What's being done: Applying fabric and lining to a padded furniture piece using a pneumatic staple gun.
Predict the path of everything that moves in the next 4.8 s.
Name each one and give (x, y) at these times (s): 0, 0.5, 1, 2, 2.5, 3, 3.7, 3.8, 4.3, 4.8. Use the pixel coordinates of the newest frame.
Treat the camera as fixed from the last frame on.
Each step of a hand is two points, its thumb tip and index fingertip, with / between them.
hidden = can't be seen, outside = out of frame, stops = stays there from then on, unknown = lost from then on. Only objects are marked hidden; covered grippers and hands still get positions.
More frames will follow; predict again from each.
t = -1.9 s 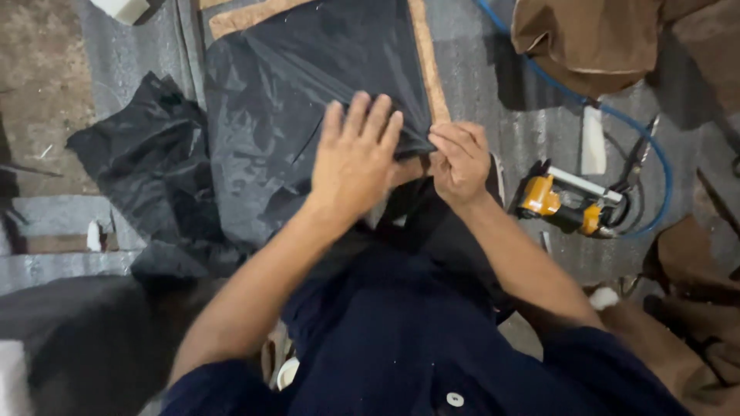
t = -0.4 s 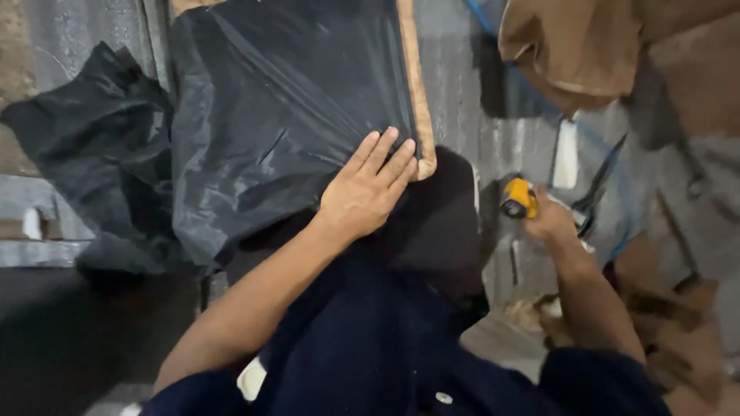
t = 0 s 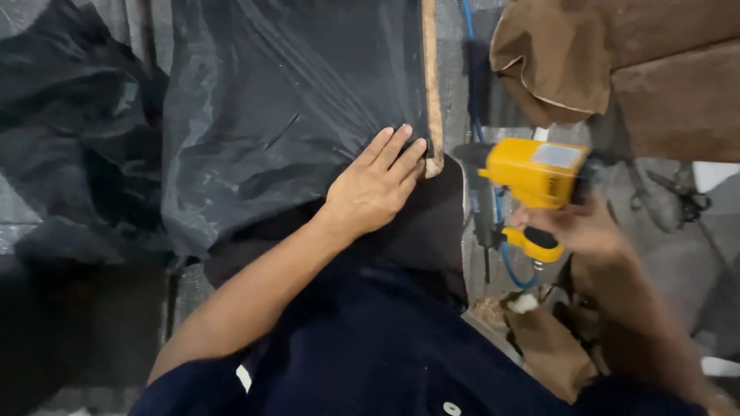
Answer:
brown padded furniture piece: (310, 75) (295, 73) (312, 67) (315, 54) (317, 47) (292, 48) (300, 79) (302, 73) (309, 23) (334, 40)
yellow pneumatic staple gun: (532, 191) (506, 182) (548, 51) (524, 57) (527, 112) (539, 126) (512, 165) stops
large black-handled scissors: (563, 190) (563, 190) (563, 190) (563, 190) (563, 190) (563, 190) (563, 190) (563, 190) (580, 157) (525, 187)
black lining fabric panel: (301, 92) (274, 91) (294, 75) (288, 64) (285, 58) (278, 55) (297, 78) (302, 72) (284, 20) (307, 62)
blue air hose: (480, 139) (472, 100) (475, 82) outside (477, 1) (612, 133) (587, 100) stops
left hand: (408, 185)/(421, 159) (405, 180)/(414, 155) (436, 130)/(425, 62) (430, 142)/(425, 101) (406, 157)/(420, 118) (240, 155)/(183, 104) (273, 216)/(237, 195) (265, 205)/(230, 181) (255, 117)/(227, 93) (310, 192)/(291, 148)
right hand: (530, 214)/(521, 191) (497, 206)/(499, 170) (528, 86)/(524, 46) (510, 82)/(505, 49) (508, 134)/(496, 88) (534, 137)/(534, 112) (562, 205)/(579, 196) (568, 213)/(573, 211) (555, 181)/(562, 185) unknown

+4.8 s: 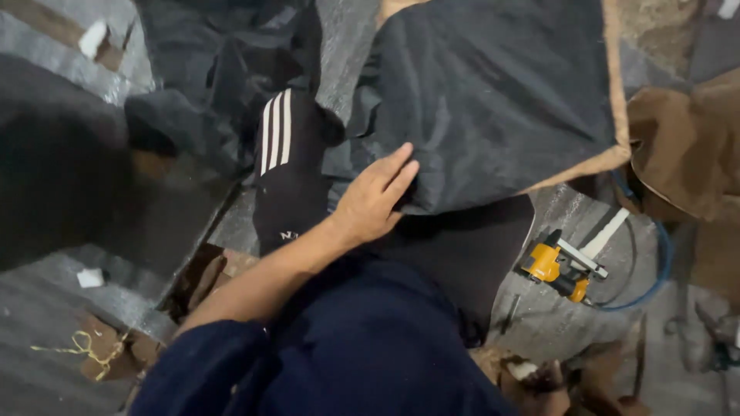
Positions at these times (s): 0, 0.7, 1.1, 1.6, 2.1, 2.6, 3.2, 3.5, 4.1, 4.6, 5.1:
brown padded furniture piece: (503, 87) (479, 45) (479, 45) (479, 45) (479, 45) (479, 45) (453, 47) (427, 16) outside (438, 1) outside
large black-handled scissors: (587, 270) (426, 276) (414, 232) (391, 189) (396, 74) (621, 192) (517, 234) stops
black lining fabric panel: (486, 98) (433, 93) (419, 77) (439, 64) (490, 38) (490, 38) (456, 48) (433, 15) outside (448, 4) outside
black lining fabric offcut: hidden hidden (334, 123) (322, 123) (348, 165) (180, 105) (182, 72) stops
left hand: (404, 208)/(411, 164) (382, 189)/(388, 171) (382, 199)/(382, 187) (377, 210)/(372, 208) (363, 268)/(357, 260) (196, 154)/(177, 136) outside/(340, 3) (313, 14)/(310, 10) (414, 17)/outside (424, 9)/outside (431, 17)/outside

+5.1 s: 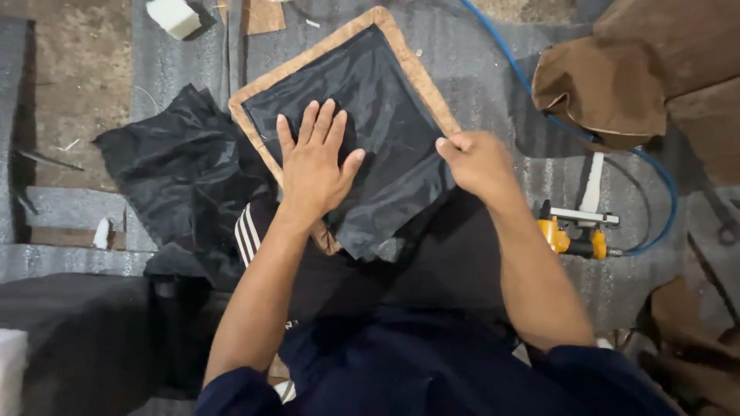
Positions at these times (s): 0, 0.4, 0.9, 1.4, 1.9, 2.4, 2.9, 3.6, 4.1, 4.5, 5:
brown padded furniture piece: (353, 127) (349, 133) (340, 118) (340, 123) (345, 134) (356, 121) (347, 127) (340, 130) (341, 134) (343, 132) (340, 147)
yellow pneumatic staple gun: (575, 235) (575, 235) (575, 235) (575, 235) (575, 235) (575, 235) (575, 235) (576, 249) (544, 192) (514, 177) (494, 80)
black lining fabric panel: (361, 139) (347, 129) (338, 116) (337, 128) (338, 131) (356, 118) (352, 123) (342, 126) (341, 131) (342, 130) (333, 144)
blue air hose: (642, 154) (642, 154) (642, 154) (642, 154) (642, 154) (642, 154) (642, 154) (642, 154) (513, 112) (501, 107) (444, 30)
left hand: (360, 154)/(338, 111) (425, 163)/(406, 109) (406, 153)/(405, 119) (345, 235)/(326, 208) (325, 207)/(320, 213) (328, 212)/(316, 208) (431, 191)/(429, 147) (435, 199)/(443, 164) (431, 197)/(450, 166) (436, 193)/(451, 164) (441, 153)/(411, 98)
right hand: (438, 141)/(449, 156) (439, 138)/(435, 145) (435, 136)/(441, 156) (437, 124)/(438, 136) (433, 160)/(440, 171) (447, 154)/(448, 170) (440, 165)/(444, 175) (558, 271)/(569, 228) (543, 223)/(535, 194) (521, 203)/(505, 175) (510, 115)/(500, 78)

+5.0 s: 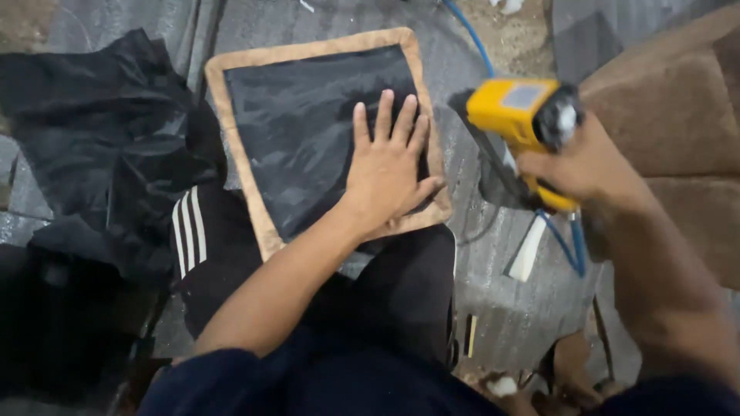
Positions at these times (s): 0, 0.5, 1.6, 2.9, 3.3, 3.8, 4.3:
brown padded furniture piece: (327, 141) (322, 128) (320, 120) (359, 113) (362, 116) (381, 108) (389, 124)
yellow pneumatic staple gun: (523, 129) (489, 92) (492, 165) (473, 219) (436, 221) (502, 213) (535, 305)
black lining fabric panel: (324, 139) (318, 128) (322, 118) (369, 108) (373, 108) (390, 104) (390, 120)
blue air hose: (482, 55) (481, 32) (482, 87) (464, 68) (476, 68) (491, 69) (526, 173)
left hand: (440, 182)/(423, 114) (437, 196)/(428, 122) (415, 215)/(427, 180) (340, 233)/(341, 188) (345, 234)/(343, 204) (354, 238)/(331, 176) (396, 136)/(385, 63)
right hand: (520, 165)/(519, 123) (492, 129)/(481, 89) (500, 194)/(487, 164) (467, 248)/(460, 209) (436, 255)/(431, 220) (492, 246)/(491, 213) (519, 305)/(543, 289)

